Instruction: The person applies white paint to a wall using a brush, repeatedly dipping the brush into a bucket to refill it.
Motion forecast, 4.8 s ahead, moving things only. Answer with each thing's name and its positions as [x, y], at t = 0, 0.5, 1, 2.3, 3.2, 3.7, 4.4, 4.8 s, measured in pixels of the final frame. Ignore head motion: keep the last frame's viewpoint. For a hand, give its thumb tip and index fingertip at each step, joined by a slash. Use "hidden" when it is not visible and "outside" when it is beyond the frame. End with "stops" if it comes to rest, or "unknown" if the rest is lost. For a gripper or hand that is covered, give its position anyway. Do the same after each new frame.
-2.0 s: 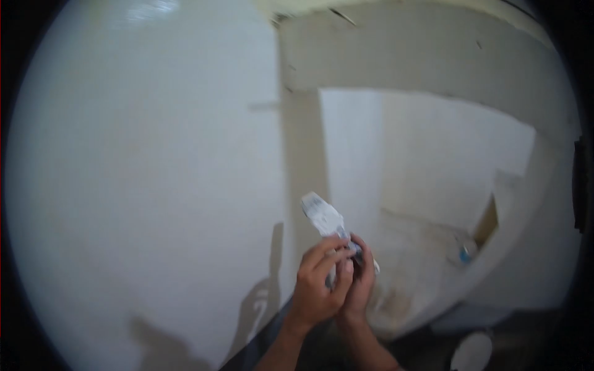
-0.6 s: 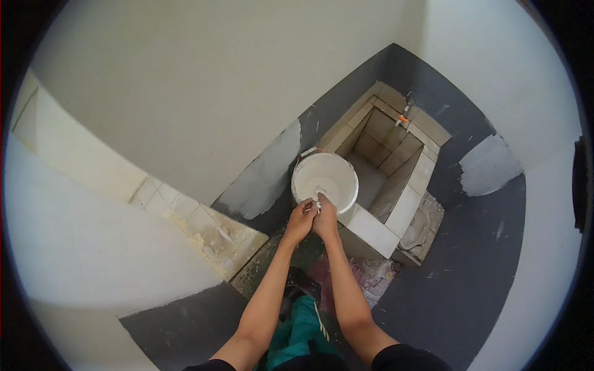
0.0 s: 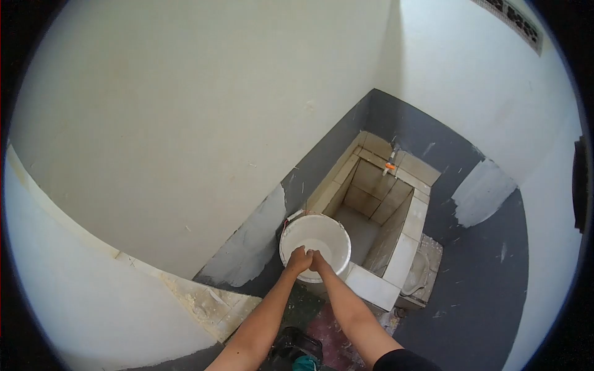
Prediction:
paint brush with blue handle: [310, 259] [316, 259] [321, 258] [314, 262] [318, 267] [320, 265] [315, 269] [296, 288]
left hand: [311, 250]/[303, 246] [306, 250]/[305, 252] [308, 262]/[308, 265] [309, 266]/[314, 268] [309, 272]/[314, 280] [313, 274]/[320, 278] [307, 273]/[315, 278] [295, 301]/[300, 298]
right hand: [307, 261]/[305, 258] [307, 260]/[309, 260] [321, 265]/[315, 264] [314, 263]/[318, 269] [318, 268]/[310, 272] [319, 268]/[314, 278] [315, 275]/[305, 280] [297, 302]/[288, 305]

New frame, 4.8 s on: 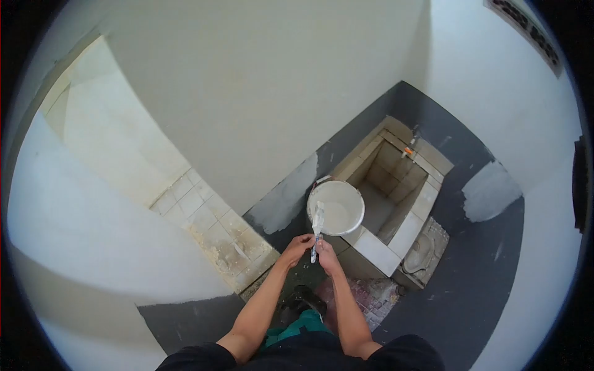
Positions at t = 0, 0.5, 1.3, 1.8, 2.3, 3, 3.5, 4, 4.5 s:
paint brush with blue handle: [317, 230] [214, 293] [160, 333] [123, 345] hidden hidden hidden hidden hidden
left hand: [316, 239]/[319, 238] [223, 299]/[224, 295] [171, 335]/[172, 338] [141, 360]/[136, 349] unknown
right hand: [317, 240]/[309, 243] [229, 299]/[231, 300] [183, 333]/[168, 332] [145, 345]/[130, 345] unknown

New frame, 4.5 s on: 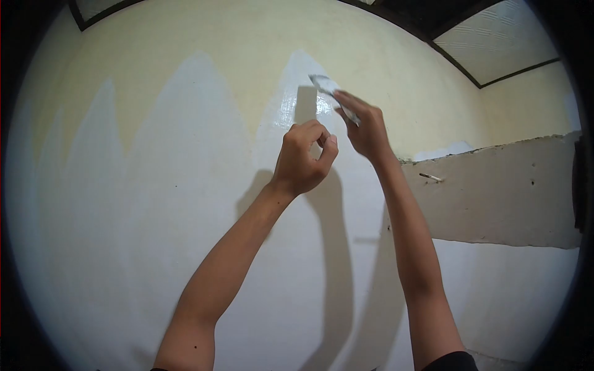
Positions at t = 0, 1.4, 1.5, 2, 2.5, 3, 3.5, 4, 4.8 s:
paint brush with blue handle: [332, 92] [351, 111] [346, 115] [374, 167] [378, 187] [375, 167] [358, 116] [369, 147] [357, 128]
left hand: [333, 140]/[327, 145] [378, 197]/[371, 198] [376, 188]/[368, 191] [378, 207]/[372, 209] [376, 214]/[369, 216] [376, 207]/[368, 210] [365, 185]/[360, 188] [370, 187]/[365, 189] [370, 183]/[362, 187]
right hand: [340, 110]/[336, 93] [361, 131]/[355, 113] [359, 133]/[352, 116] [380, 188]/[379, 169] [385, 206]/[384, 190] [380, 183]/[381, 172] [376, 120]/[367, 116] [386, 155]/[379, 153] [361, 141]/[362, 130]

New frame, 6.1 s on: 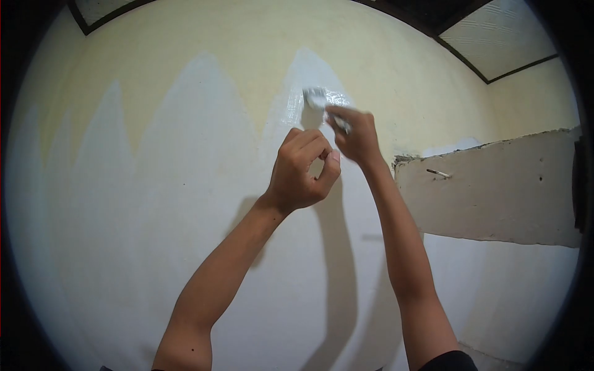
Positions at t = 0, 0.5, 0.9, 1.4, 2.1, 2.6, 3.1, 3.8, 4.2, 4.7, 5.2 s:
paint brush with blue handle: [324, 107] [328, 98] [358, 169] [379, 205] [388, 187] [380, 191] [372, 230] [391, 193] [358, 208] [376, 217] [361, 165]
left hand: [332, 155]/[325, 161] [343, 186]/[335, 192] [342, 205]/[335, 212] [353, 228]/[347, 232] [384, 247]/[378, 251] [366, 250]/[360, 255] [338, 260]/[332, 265] [358, 262]/[352, 268] [350, 259]/[344, 265] [337, 256]/[331, 264] [347, 250]/[340, 257]
right hand: [332, 122]/[329, 109] [332, 110]/[332, 100] [363, 185]/[362, 169] [385, 223]/[384, 208] [392, 205]/[391, 192] [380, 209]/[386, 196] [378, 241]/[380, 232] [401, 194]/[398, 189] [364, 216]/[364, 208] [383, 228]/[382, 219] [371, 159]/[369, 158]

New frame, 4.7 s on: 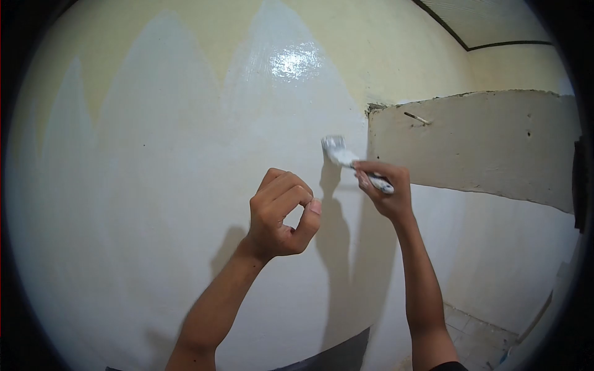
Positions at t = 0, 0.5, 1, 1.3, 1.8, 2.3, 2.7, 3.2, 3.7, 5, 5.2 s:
paint brush with blue handle: [352, 162] [333, 106] [368, 154] [351, 112] [300, 124] [287, 90] [325, 91] [320, 82] [269, 71] [317, 46] [322, 92]
left hand: [312, 202]/[305, 212] [322, 195]/[315, 203] [327, 198]/[320, 204] [330, 188]/[323, 196] [291, 193]/[286, 200] [272, 175]/[266, 186] [258, 175]/[253, 184] [217, 140]/[220, 154] [240, 148]/[236, 162] [312, 135]/[303, 144] [305, 146]/[296, 156]
right hand: [360, 174]/[358, 164] [343, 99]/[342, 99] [376, 156]/[375, 153] [357, 105]/[356, 104] [305, 138]/[305, 126] [311, 81]/[301, 86] [327, 82]/[328, 83] [332, 70]/[329, 75] [271, 82]/[271, 70] [321, 47]/[321, 42] [330, 98]/[328, 91]

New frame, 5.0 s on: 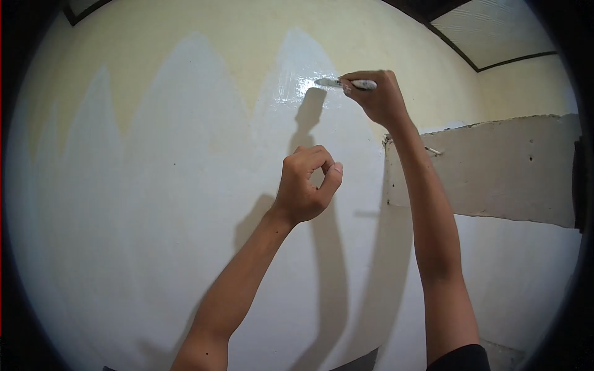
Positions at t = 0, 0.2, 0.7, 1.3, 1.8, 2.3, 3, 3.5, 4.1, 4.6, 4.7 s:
paint brush with blue handle: [341, 84] [344, 127] [356, 90] [371, 127] [379, 134] [335, 163] [315, 151] [296, 125] [252, 172] [215, 183] [215, 193]
left hand: [336, 168]/[327, 176] [329, 178]/[321, 186] [337, 180]/[331, 189] [341, 186]/[334, 196] [341, 193]/[334, 201] [325, 205]/[321, 215] [299, 210]/[296, 221] [264, 217]/[265, 227] [224, 222]/[225, 232] [190, 223]/[192, 232] [182, 225]/[184, 235]
right hand: [344, 86]/[344, 81] [351, 132]/[350, 126] [359, 92]/[360, 90] [377, 124]/[376, 123] [383, 131]/[383, 130] [339, 182]/[337, 170] [320, 163]/[320, 153] [301, 129]/[301, 120] [263, 195]/[257, 181] [223, 208]/[217, 192] [221, 205]/[218, 192]

